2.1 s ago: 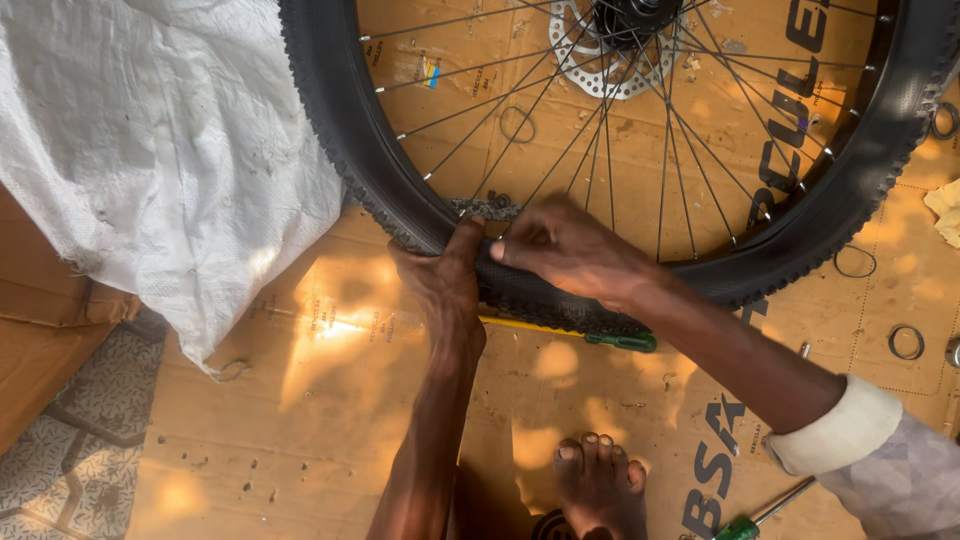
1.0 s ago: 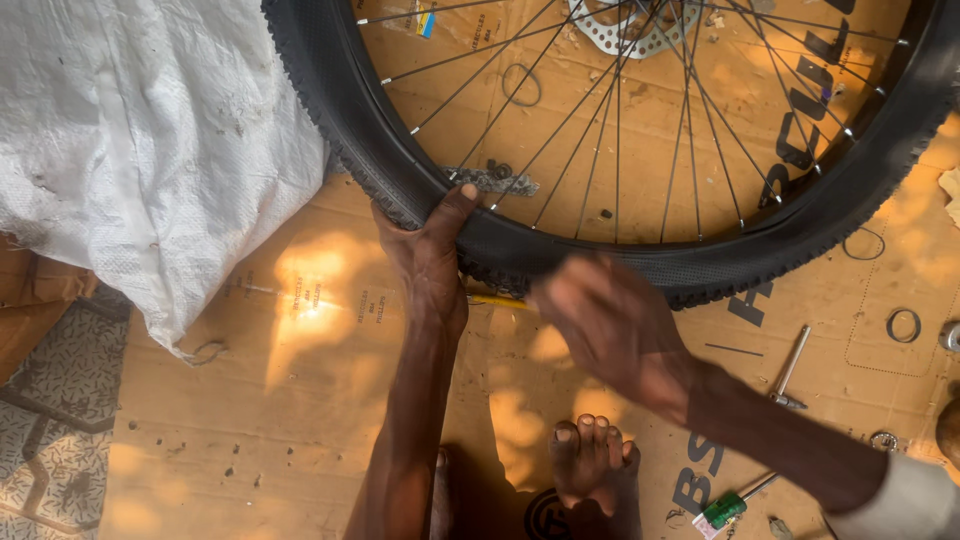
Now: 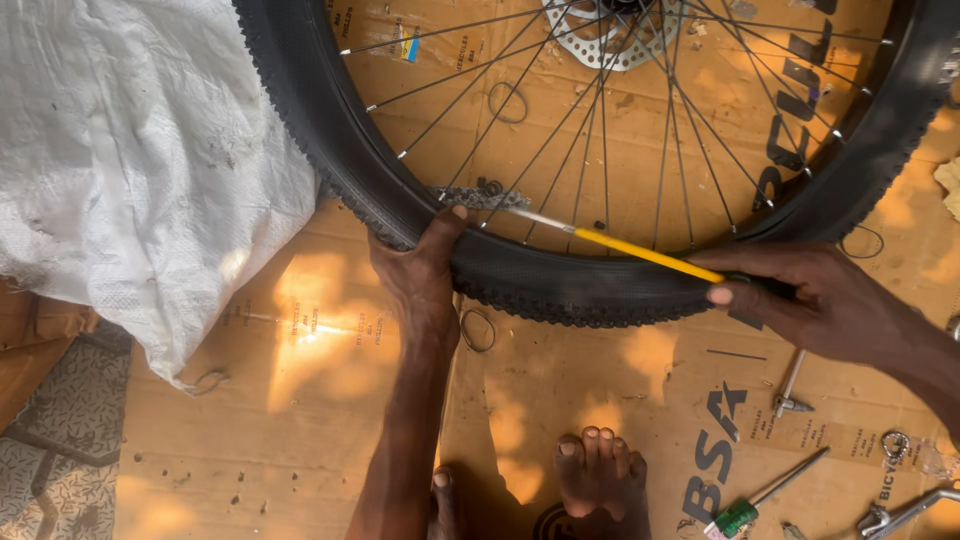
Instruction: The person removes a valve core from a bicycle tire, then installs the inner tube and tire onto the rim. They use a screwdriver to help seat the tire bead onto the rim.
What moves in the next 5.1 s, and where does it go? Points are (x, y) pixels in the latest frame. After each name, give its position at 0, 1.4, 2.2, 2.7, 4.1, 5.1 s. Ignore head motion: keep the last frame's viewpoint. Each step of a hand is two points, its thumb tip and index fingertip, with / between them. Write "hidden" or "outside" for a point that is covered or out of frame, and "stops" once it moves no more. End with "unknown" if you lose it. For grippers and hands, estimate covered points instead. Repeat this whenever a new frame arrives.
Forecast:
bicycle wheel with black knobby tire: (618, 15) outside (620, 1) outside outside (614, 15)
yellow-shaft screwdriver with green handle: (660, 260) (632, 147) (549, 380) (545, 404) (579, 225) (667, 221)
left hand: (461, 213)/(427, 202) (456, 214)/(423, 205) (454, 218)/(423, 204) (387, 196)/(395, 182) (473, 209)/(426, 223) (471, 225)/(420, 217)
right hand: (715, 300)/(700, 274) (692, 163)/(656, 164) (583, 431)/(561, 349) (561, 428)/(550, 356) (570, 276)/(562, 255) (724, 231)/(695, 227)

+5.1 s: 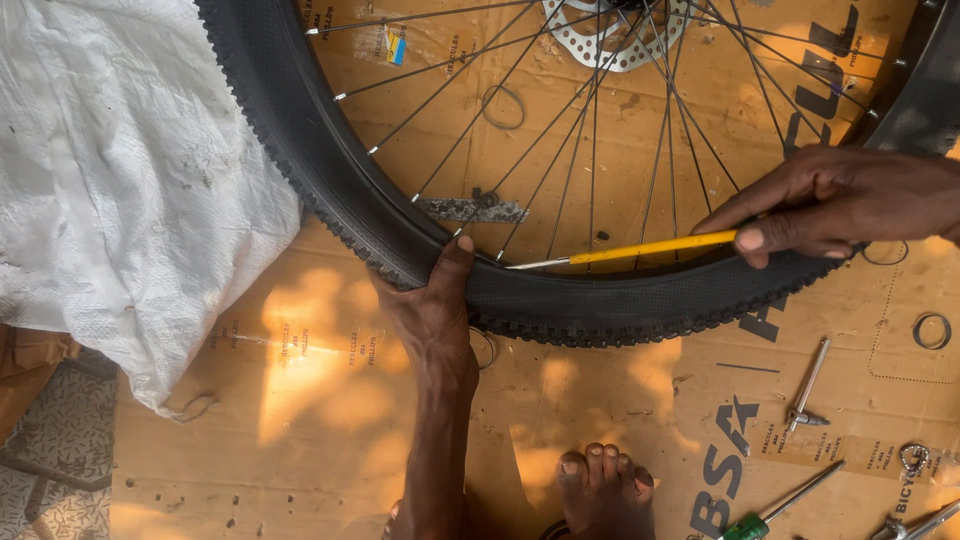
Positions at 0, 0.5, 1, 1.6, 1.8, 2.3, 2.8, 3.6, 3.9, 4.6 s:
bicycle wheel with black knobby tire: (621, 12) outside (620, 6) (622, 4) (616, 8) (619, 0) (630, 3) outside outside outside
yellow-shaft screwdriver with green handle: (678, 243) (680, 195) (572, 383) (707, 278) (718, 229) (690, 302) (586, 401) (601, 233) (525, 225) (656, 160)
left hand: (467, 243)/(413, 232) (468, 245)/(412, 226) (465, 246)/(406, 228) (455, 248)/(408, 219) (455, 250)/(413, 224) (457, 250)/(407, 224) (404, 249)/(410, 217) (459, 221)/(407, 242) (469, 240)/(424, 223) (480, 250)/(412, 219)
right hand: (738, 243)/(707, 235) (721, 194)/(693, 190) (595, 493)/(571, 440) (776, 324)/(733, 273) (790, 244)/(728, 221) (731, 348)/(708, 306) (606, 488)/(593, 426) (635, 304)/(644, 279) (577, 291)/(581, 260) (662, 265)/(653, 200)

